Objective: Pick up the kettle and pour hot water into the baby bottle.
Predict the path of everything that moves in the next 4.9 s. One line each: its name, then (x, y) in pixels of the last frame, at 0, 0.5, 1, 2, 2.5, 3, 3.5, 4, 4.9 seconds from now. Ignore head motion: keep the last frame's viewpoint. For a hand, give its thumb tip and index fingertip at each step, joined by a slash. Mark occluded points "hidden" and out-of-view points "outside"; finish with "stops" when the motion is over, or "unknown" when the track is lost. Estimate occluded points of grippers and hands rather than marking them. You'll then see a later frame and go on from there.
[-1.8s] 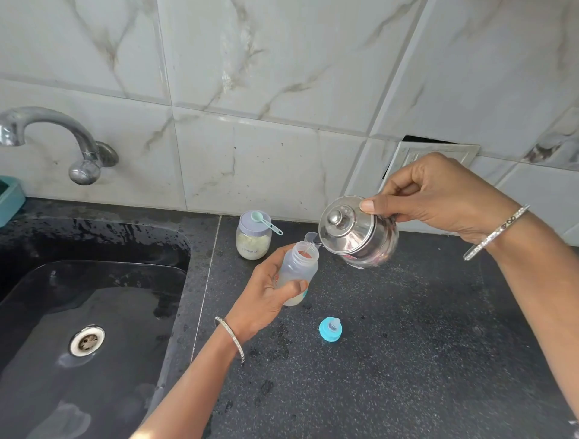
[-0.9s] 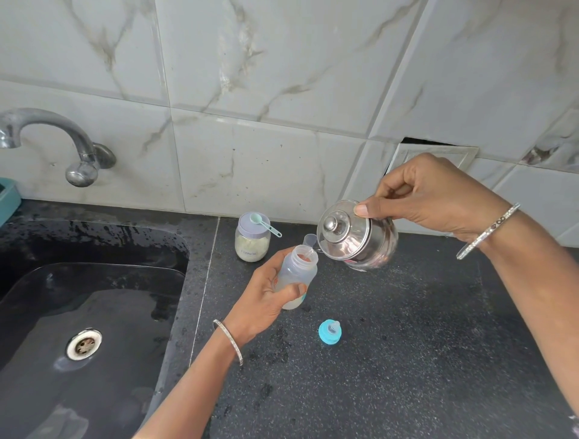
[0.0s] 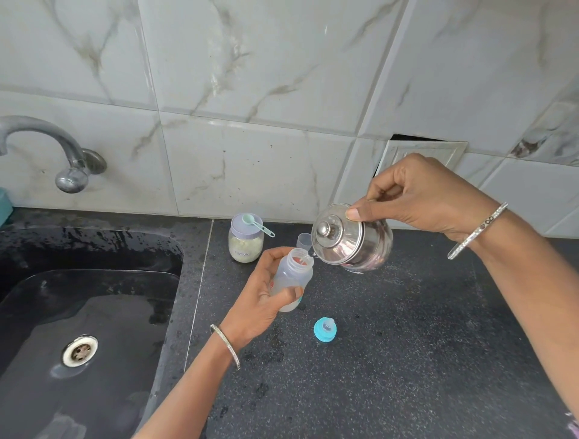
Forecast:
small steel kettle: (354, 239) (355, 238) (352, 238) (344, 238) (343, 236) stops
right hand: (342, 214)/(358, 215) (344, 215)/(361, 213) (338, 216)/(356, 211) (329, 218)/(346, 211) (330, 218)/(342, 208) (327, 219)/(340, 207) stops

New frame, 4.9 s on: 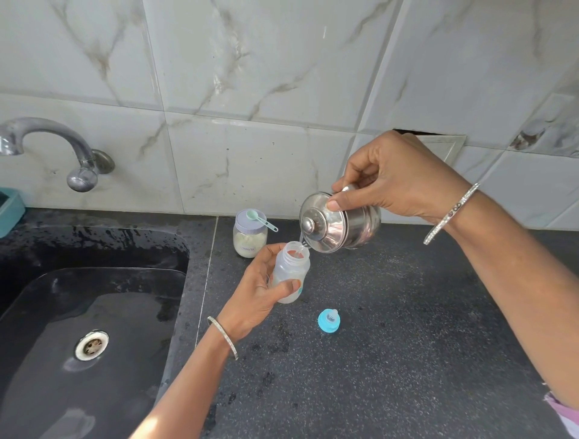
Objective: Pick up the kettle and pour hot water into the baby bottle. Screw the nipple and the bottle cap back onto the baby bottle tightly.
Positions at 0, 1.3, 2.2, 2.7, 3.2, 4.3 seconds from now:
small steel kettle: (340, 222) (345, 227) (344, 236) (352, 237) (346, 233) (344, 229)
translucent baby bottle: (289, 272) (293, 272) (287, 272) (284, 276) (281, 271) (281, 284)
bottle nipple with blue collar: (329, 320) (329, 320) (329, 320) (329, 320) (329, 320) (330, 298)
left hand: (301, 283)/(292, 252) (302, 283)/(293, 252) (298, 283)/(283, 255) (295, 285)/(283, 261) (293, 278)/(279, 256) (294, 294)/(279, 267)
right hand: (325, 206)/(343, 196) (330, 211)/(348, 201) (367, 223)/(372, 226) (369, 238)/(372, 246) (361, 235)/(363, 242) (324, 303)/(332, 279)

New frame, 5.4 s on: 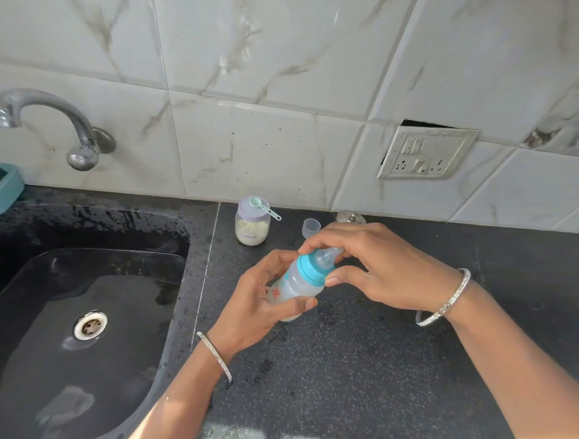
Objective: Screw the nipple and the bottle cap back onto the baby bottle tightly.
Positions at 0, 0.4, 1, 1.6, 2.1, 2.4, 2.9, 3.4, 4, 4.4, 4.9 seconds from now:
translucent baby bottle: (294, 289) (297, 289) (298, 290) (301, 293) (297, 291) (289, 283) (304, 300) (300, 290) (297, 303) (292, 288) (274, 282)
bottle nipple with blue collar: (316, 266) (317, 265) (320, 265) (322, 266) (315, 259) (309, 258) (319, 267) (318, 264) (312, 266) (308, 261) (277, 255)
left hand: (314, 297)/(307, 259) (313, 297)/(311, 260) (316, 298)/(314, 257) (323, 301)/(319, 259) (323, 297)/(317, 275) (318, 291)/(307, 255) (324, 306)/(322, 288) (321, 304)/(317, 287) (317, 307)/(321, 294) (308, 304)/(303, 289) (301, 279)/(285, 264)
right hand: (328, 274)/(304, 251) (337, 270)/(305, 256) (323, 300)/(297, 234) (316, 294)/(305, 249) (311, 281)/(307, 251) (294, 274)/(305, 256) (288, 276)/(312, 257) (292, 262)/(317, 262) (283, 273)/(310, 261) (281, 264)/(309, 261) (309, 231)/(305, 242)

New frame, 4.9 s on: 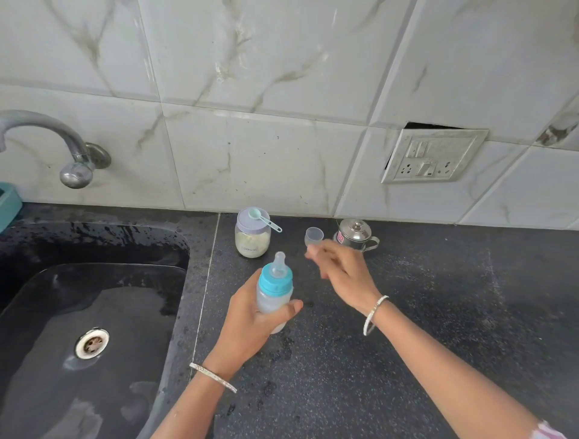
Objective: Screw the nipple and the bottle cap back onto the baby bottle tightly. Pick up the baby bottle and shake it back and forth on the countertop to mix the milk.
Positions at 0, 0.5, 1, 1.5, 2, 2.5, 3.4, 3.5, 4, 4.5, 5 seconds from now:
translucent baby bottle: (273, 304) (262, 297) (265, 298) (275, 318) (259, 335) (261, 327) (285, 329) (285, 330) (282, 334) (290, 348) (303, 340)
bottle nipple with blue collar: (276, 277) (264, 273) (267, 275) (277, 290) (261, 303) (268, 299) (292, 309) (292, 309) (288, 301) (294, 308) (320, 301)
clear plastic bottle cap: (314, 236) (314, 236) (322, 236) (317, 305) (258, 247) (289, 270) (301, 304) (301, 303) (290, 287) (296, 294) (325, 292)
left hand: (302, 302)/(285, 283) (289, 290)/(273, 278) (291, 291)/(274, 280) (303, 315)/(285, 293) (290, 330)/(269, 307) (292, 324)/(272, 306) (316, 338)/(296, 314) (316, 338)/(295, 315) (314, 335)/(297, 298) (307, 343)/(299, 295) (263, 309)/(271, 306)
right hand: (310, 247)/(306, 258) (317, 249)/(306, 217) (312, 231)/(322, 231) (314, 285)/(302, 302) (249, 249)/(257, 232) (292, 288)/(286, 243) (310, 332)/(293, 290) (307, 332)/(295, 289) (280, 367)/(301, 270) (266, 378)/(316, 264) (278, 354)/(330, 266)

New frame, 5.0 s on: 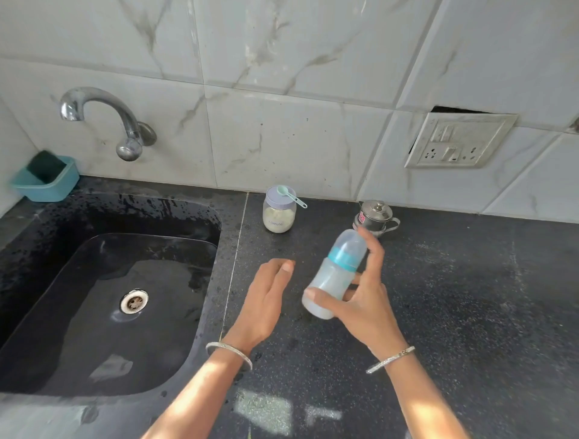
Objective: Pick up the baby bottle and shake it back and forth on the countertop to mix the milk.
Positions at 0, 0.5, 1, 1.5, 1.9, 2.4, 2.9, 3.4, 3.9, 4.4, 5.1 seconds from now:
translucent baby bottle: (328, 289) (341, 266) (333, 277) (339, 269) (320, 295) (347, 277) (342, 296) (365, 274) (345, 302) (372, 286) (353, 302)
bottle nipple with blue collar: (345, 256) (366, 236) (356, 246) (368, 244) (340, 259) (378, 254) (362, 261) (395, 250) (362, 265) (400, 263) (367, 268)
clear plastic bottle cap: (350, 245) (375, 226) (363, 237) (376, 238) (345, 250) (386, 248) (367, 252) (404, 244) (368, 255) (408, 256) (371, 259)
left hand: (292, 263)/(298, 265) (283, 298)/(271, 282) stops
right hand: (306, 298)/(355, 228) (327, 276)/(379, 215) (320, 281)/(365, 226) (324, 274)/(373, 226) (310, 302)/(348, 236) (329, 280)/(386, 233) (332, 301)/(373, 238) (355, 279)/(402, 230) (337, 306)/(374, 242) (362, 291)/(409, 243) (347, 302)/(375, 245)

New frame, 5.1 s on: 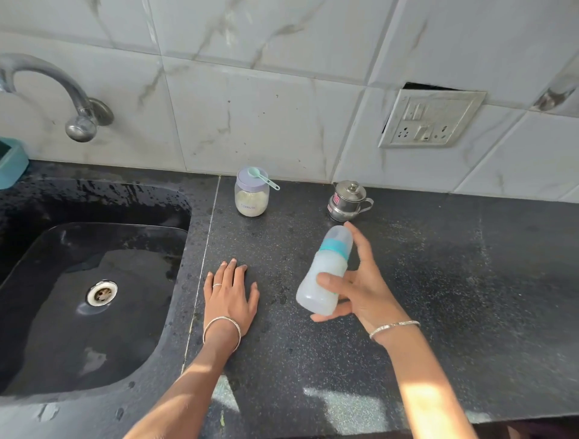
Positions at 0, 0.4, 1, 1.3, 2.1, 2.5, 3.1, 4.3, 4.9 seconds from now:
translucent baby bottle: (321, 282) (327, 272) (327, 267) (314, 270) (305, 284) (314, 274) (300, 290) (308, 286) (316, 276)
bottle nipple with blue collar: (336, 247) (352, 246) (356, 247) (341, 245) (323, 249) (338, 246) (316, 254) (325, 254) (335, 246)
clear plastic bottle cap: (339, 238) (358, 240) (363, 243) (348, 238) (328, 240) (344, 238) (320, 245) (330, 246) (341, 239)
right hand: (315, 282)/(344, 225) (319, 275)/(357, 228) (313, 269)/(364, 229) (304, 276)/(348, 227) (296, 286)/(334, 228) (304, 277)/(348, 227) (291, 292)/(327, 233) (298, 285)/(335, 234) (305, 276)/(341, 228)

